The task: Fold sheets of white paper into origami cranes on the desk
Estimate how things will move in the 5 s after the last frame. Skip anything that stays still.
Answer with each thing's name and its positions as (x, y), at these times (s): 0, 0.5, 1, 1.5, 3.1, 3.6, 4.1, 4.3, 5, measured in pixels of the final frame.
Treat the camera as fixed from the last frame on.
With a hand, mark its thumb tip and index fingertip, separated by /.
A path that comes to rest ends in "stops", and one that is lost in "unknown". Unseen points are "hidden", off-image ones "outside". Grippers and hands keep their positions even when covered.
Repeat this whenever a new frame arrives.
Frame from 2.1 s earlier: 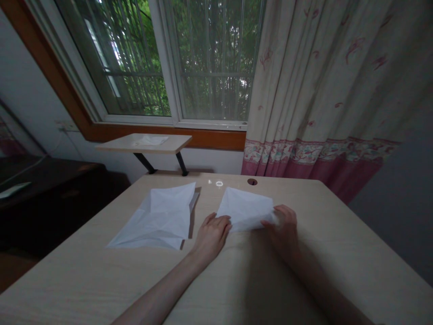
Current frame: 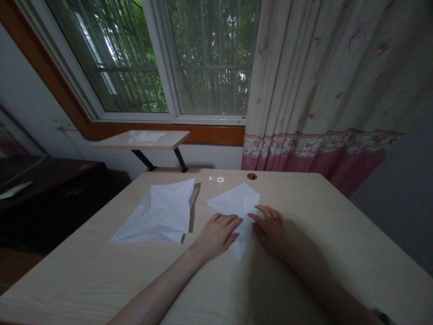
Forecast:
right hand: (260, 222)/(251, 216) (260, 220)/(257, 210) (260, 220)/(261, 226) (259, 222)/(261, 228) (250, 245)/(252, 249) (247, 259)/(252, 261) (245, 255)/(253, 260) (249, 243)/(252, 253) (259, 220)/(257, 227)

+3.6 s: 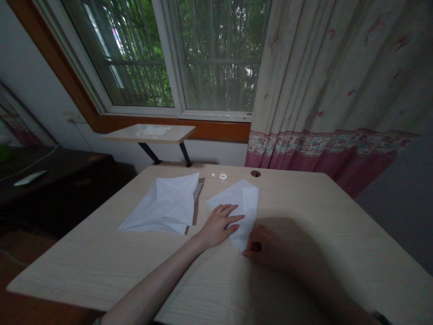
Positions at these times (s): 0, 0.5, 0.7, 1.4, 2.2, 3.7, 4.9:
white square paper sheet: (242, 208) (241, 208) (241, 207) (242, 208) (241, 206) (242, 203) (245, 199)
left hand: (239, 226)/(245, 218) (239, 224)/(246, 218) (240, 224)/(246, 218) (239, 225)/(246, 218) (247, 246)/(253, 233) (247, 239)/(244, 221) (241, 235)/(253, 227)
right hand: (247, 253)/(252, 255) (247, 250)/(254, 254) (250, 238)/(253, 248) (261, 216)/(259, 224) (261, 217)/(258, 221) (264, 214)/(260, 219) (262, 216)/(257, 210)

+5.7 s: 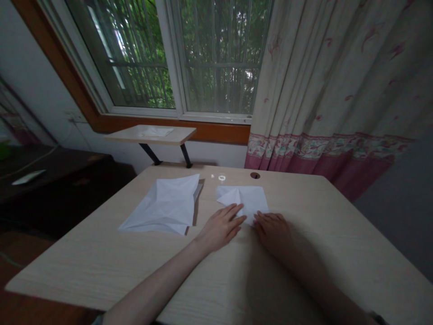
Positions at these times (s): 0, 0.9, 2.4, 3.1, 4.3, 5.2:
white square paper sheet: (244, 203) (247, 207) (249, 211) stops
left hand: (239, 228)/(247, 218) (231, 223)/(240, 222) (232, 219)/(234, 217) (237, 230)/(232, 230) (244, 262)/(228, 251) (238, 227)/(242, 227)
right hand: (258, 221)/(254, 217) (256, 228)/(247, 220) (252, 231)/(242, 225) stops

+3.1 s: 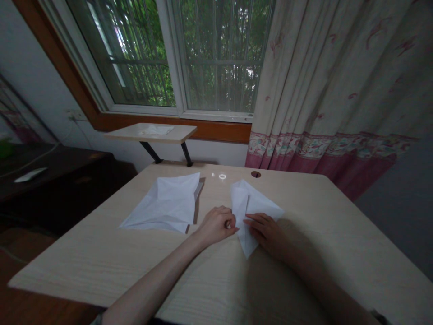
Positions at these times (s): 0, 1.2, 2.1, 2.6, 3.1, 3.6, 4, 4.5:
left hand: (237, 229)/(232, 228) (245, 260)/(228, 249) (238, 226)/(243, 225) (234, 222)/(240, 222) (233, 222)/(240, 223) (234, 223)/(243, 218) (240, 224)/(237, 227) (240, 228)/(236, 228)
right hand: (254, 229)/(244, 223) (253, 229)/(244, 223) (254, 229)/(244, 222) (254, 229)/(244, 222) (257, 227)/(247, 222) (257, 227)/(247, 222) (259, 225)/(250, 219) (261, 224)/(252, 213)

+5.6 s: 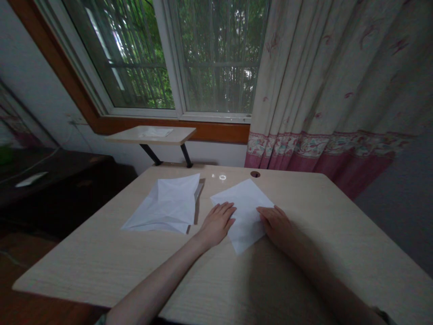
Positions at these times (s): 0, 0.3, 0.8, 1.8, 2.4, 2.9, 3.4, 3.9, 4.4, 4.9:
white square paper sheet: (246, 211) (246, 212) (247, 211) (251, 214) (252, 219) (253, 221) (254, 224) (252, 225) (250, 224) (248, 223)
left hand: (234, 220)/(237, 210) (234, 220)/(236, 210) (238, 229)/(241, 213) (229, 216)/(235, 200) (226, 213)/(213, 184) (221, 202)/(221, 186) (214, 200)/(233, 202) (225, 206)/(240, 216) (242, 226)/(245, 216) (243, 229)/(248, 217)
right hand: (264, 218)/(256, 211) (269, 213)/(265, 204) (272, 209)/(271, 199) (273, 208)/(273, 193) (273, 208)/(273, 211) (281, 206)/(274, 208) (284, 205)/(273, 204) (270, 209)/(263, 213) (262, 222)/(255, 214) (256, 227)/(249, 212)

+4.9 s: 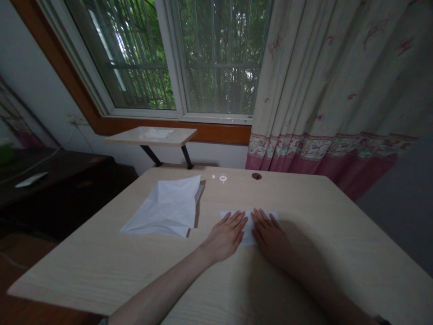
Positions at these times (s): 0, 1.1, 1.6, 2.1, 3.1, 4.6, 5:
white square paper sheet: (249, 227) (249, 226) (250, 226) (250, 228) (249, 228) (250, 237) (250, 233)
left hand: (244, 233)/(249, 220) (247, 236)/(250, 218) (247, 241)/(249, 219) (242, 250)/(248, 220) (241, 247)/(247, 229) (227, 215)/(232, 204) (226, 214)/(235, 204)
right hand: (257, 231)/(250, 215) (253, 234)/(250, 216) (252, 233)/(250, 215) (254, 249)/(252, 216) (257, 243)/(252, 222) (272, 219)/(269, 206) (268, 216)/(267, 206)

